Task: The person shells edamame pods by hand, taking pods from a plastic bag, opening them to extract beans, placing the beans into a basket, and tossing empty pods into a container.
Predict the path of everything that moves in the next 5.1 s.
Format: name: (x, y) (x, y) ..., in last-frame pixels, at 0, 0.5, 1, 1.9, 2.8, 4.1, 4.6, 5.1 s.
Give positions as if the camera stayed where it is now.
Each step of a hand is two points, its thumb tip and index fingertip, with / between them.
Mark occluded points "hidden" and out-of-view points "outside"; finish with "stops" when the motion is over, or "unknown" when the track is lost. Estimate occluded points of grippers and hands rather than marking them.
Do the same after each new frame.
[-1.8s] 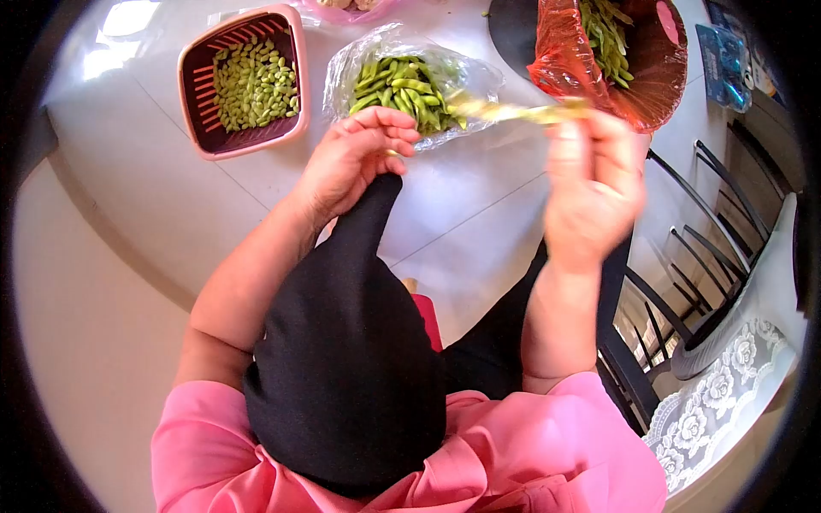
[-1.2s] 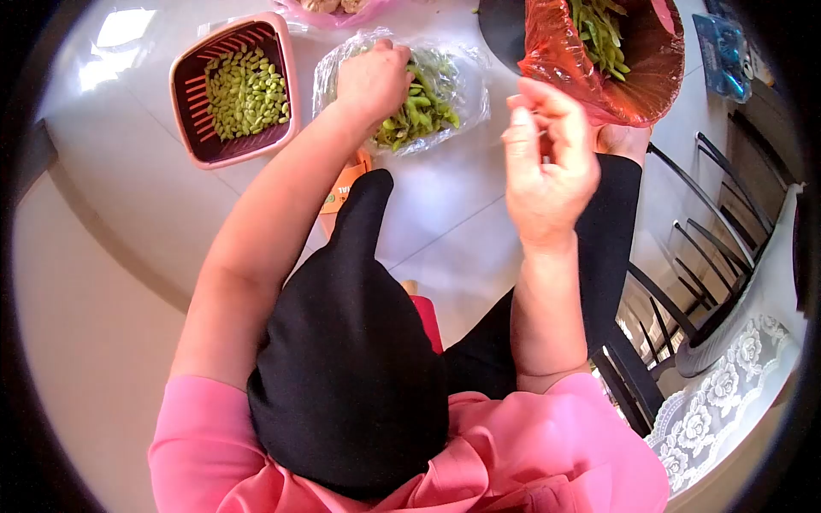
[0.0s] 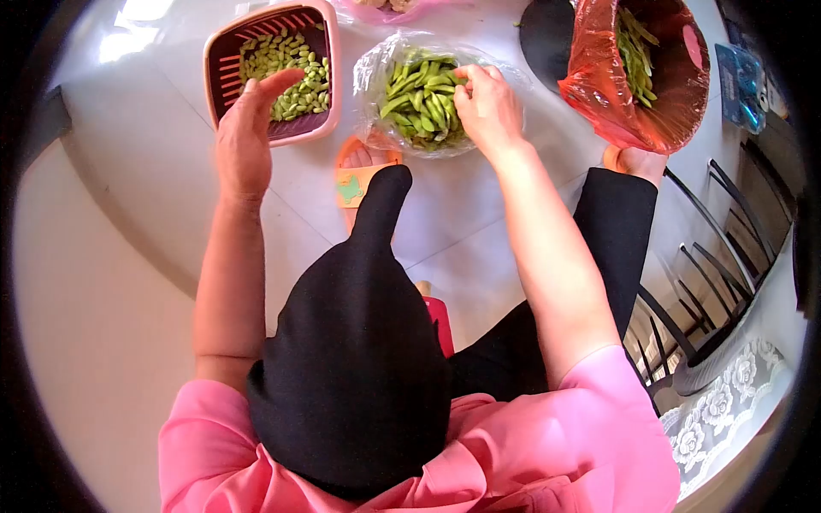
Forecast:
green edamame pod: hidden (457, 115) (457, 130) (455, 151) (469, 147) (451, 150) (454, 155) (707, 133)
left hand: (248, 82)/(291, 73) (445, 136)/(461, 84) (452, 146)/(451, 122) (449, 174)/(449, 149) (461, 174)/(462, 154) (445, 153)/(456, 151) (449, 155)/(450, 156) (376, 126)/(398, 114)
right hand: (461, 85)/(463, 76) (478, 104)/(471, 112) (467, 139)/(460, 138) (454, 166)/(453, 170) (472, 161)/(472, 169) (462, 159)/(461, 170) (469, 155)/(467, 166) (712, 156)/(718, 142)

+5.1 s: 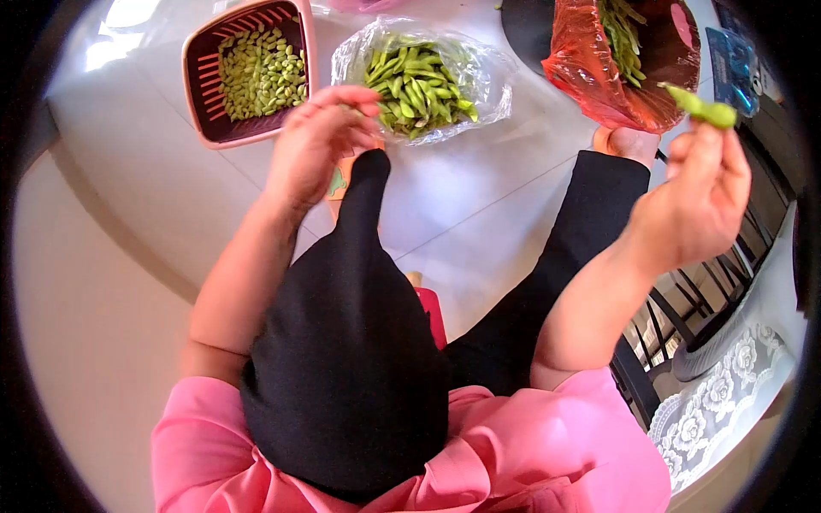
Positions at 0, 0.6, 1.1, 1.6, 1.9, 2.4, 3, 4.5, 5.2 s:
green edamame pod: hidden hidden hidden (420, 107) (417, 111) (414, 125) (419, 141) hidden hidden
left hand: (351, 114)/(372, 100) (362, 111)/(378, 92) (400, 123)/(413, 104) (413, 120)/(414, 102) (403, 130)/(408, 112) (409, 142)/(402, 131) (420, 141)/(424, 150) (311, 80)/(320, 71) (397, 134)/(396, 105)
right hand: (707, 130)/(713, 116) (442, 115)/(445, 108) (439, 112)/(447, 106) (429, 121)/(425, 114) (420, 123)/(417, 124) (414, 140)/(418, 144) (420, 145)/(429, 155) (431, 101)/(438, 90) (409, 123)/(413, 128)

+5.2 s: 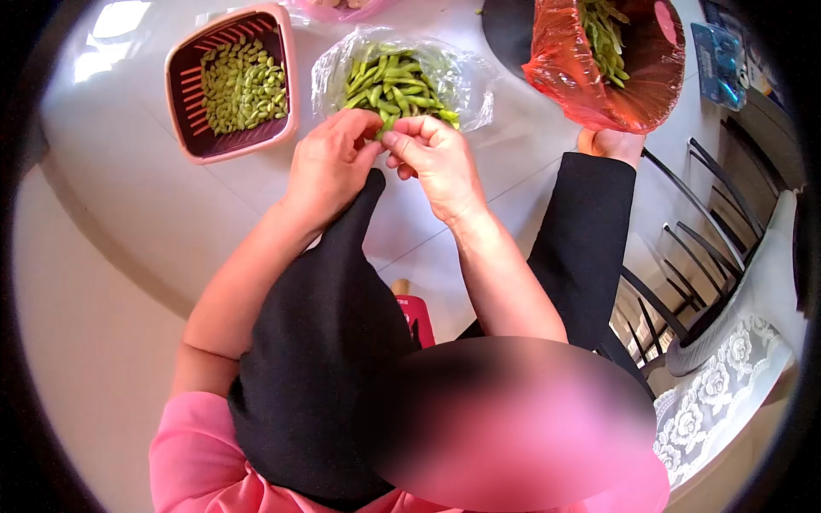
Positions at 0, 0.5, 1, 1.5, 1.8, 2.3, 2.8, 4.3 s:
green edamame pod: (385, 127) (391, 139) (395, 146) (387, 155) (393, 145) (381, 171) (659, 52) hidden
left hand: (377, 146)/(374, 116) (383, 159)/(386, 129) (390, 146)/(405, 147) (387, 135)/(392, 135) (384, 133)/(400, 130) (376, 159)/(393, 172) (383, 140)/(392, 133) (396, 167)/(385, 159)
right hand: (388, 134)/(392, 139) (394, 153)/(394, 156) (406, 145)/(413, 158) (396, 145)/(403, 151) (395, 153)/(395, 166) (381, 180)/(390, 182) (657, 106)/(689, 74) (411, 164)/(416, 171)

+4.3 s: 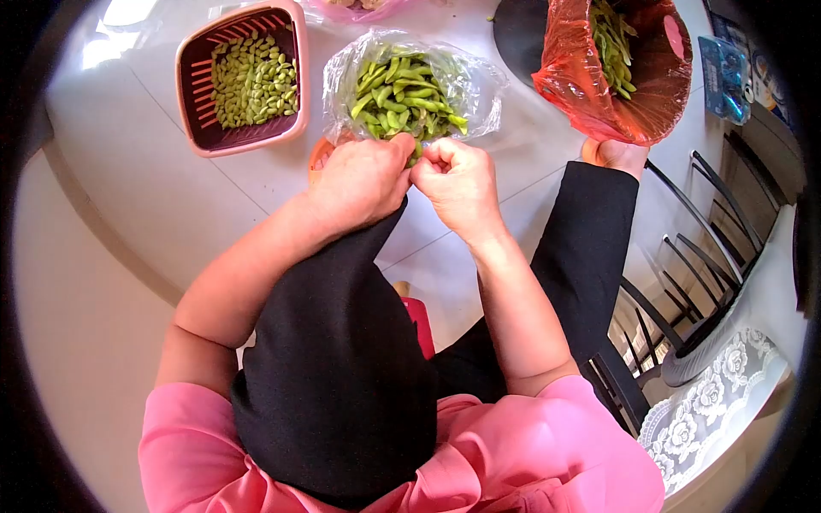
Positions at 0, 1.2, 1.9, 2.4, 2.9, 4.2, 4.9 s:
green edamame pod: (414, 154) (413, 141) (413, 152) (400, 139) (416, 157) (403, 163) (399, 174)
left hand: (405, 169)/(394, 161) (402, 143)/(397, 146) (406, 153)/(397, 146) (418, 150)/(396, 162) (397, 156)/(400, 169) (386, 176)/(388, 182) (403, 158)/(392, 171)
right hand: (420, 167)/(425, 173) (406, 157)/(405, 155) (411, 163)/(413, 162) (409, 166)/(408, 169) (424, 166)/(415, 172) (402, 189)/(416, 192) (411, 165)/(424, 169)

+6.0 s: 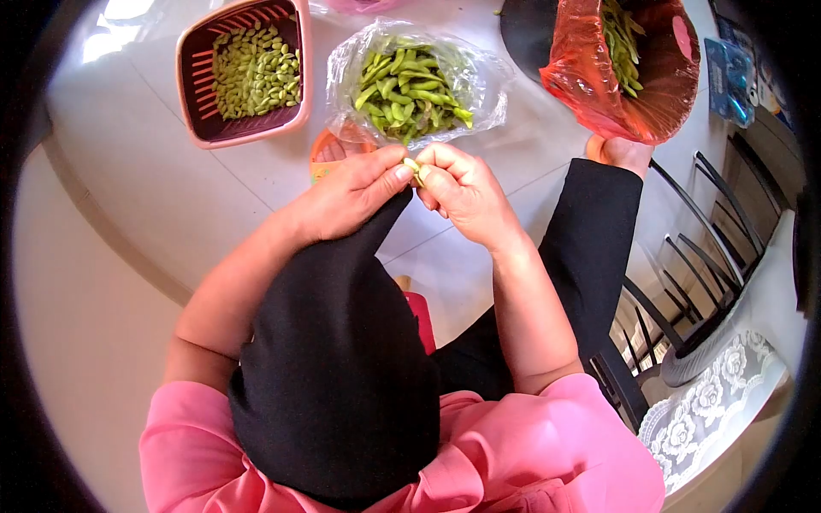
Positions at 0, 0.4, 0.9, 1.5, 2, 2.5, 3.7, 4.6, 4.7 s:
green edamame pod: (414, 172) (420, 170) (429, 184) (409, 186) (407, 177) (409, 173) hidden hidden hidden
left hand: (415, 171)/(404, 181) (402, 174)/(393, 161) (412, 167)/(400, 181) (397, 145)/(398, 165) (391, 142)/(396, 161) (393, 141)/(387, 162) (237, 77)/(261, 73) (398, 135)/(412, 107) (399, 137)/(411, 112)
right hand: (420, 169)/(419, 183) (420, 175)/(431, 180) (437, 174)/(436, 193) (395, 187)/(422, 172) (400, 176)/(419, 167) (404, 167)/(420, 171) (430, 115)/(429, 110) (414, 120)/(413, 119) (414, 122)/(412, 124)

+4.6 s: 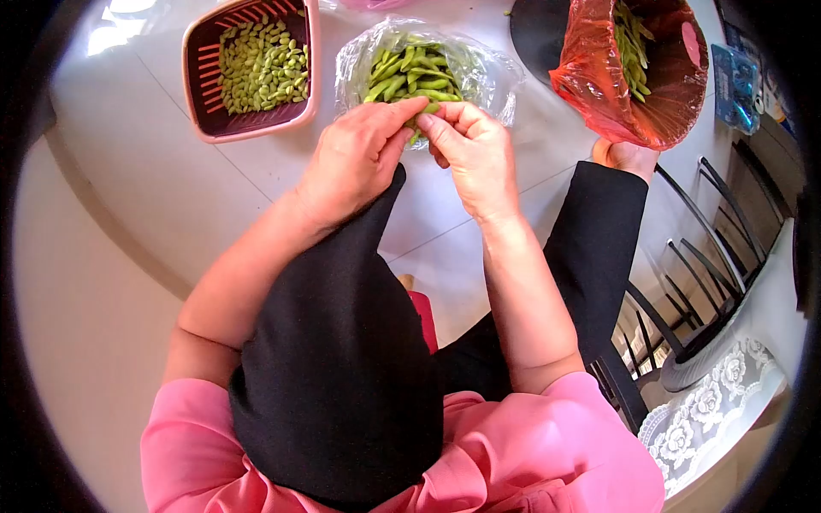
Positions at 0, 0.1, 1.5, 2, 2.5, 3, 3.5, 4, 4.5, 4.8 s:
green edamame pod: (426, 113) (425, 114) (428, 129) (425, 137) (421, 145) (415, 137) (409, 130) (695, 124) hidden hidden
left hand: (408, 134)/(423, 106) (408, 135)/(421, 110) (419, 143)/(420, 128) (420, 128)/(415, 137) (418, 142)/(418, 139) (393, 135)/(404, 135) (385, 118)/(395, 126) (378, 111)/(395, 120) (325, 83)/(334, 74) (366, 107)/(373, 103)
right hand: (425, 119)/(423, 118) (424, 121)/(422, 122) (432, 138)/(435, 141) (411, 143)/(419, 146) (430, 143)/(433, 151) (394, 149)/(405, 147) (420, 131)/(417, 137) (699, 143)/(707, 141) (452, 111)/(453, 96) (439, 112)/(450, 115)

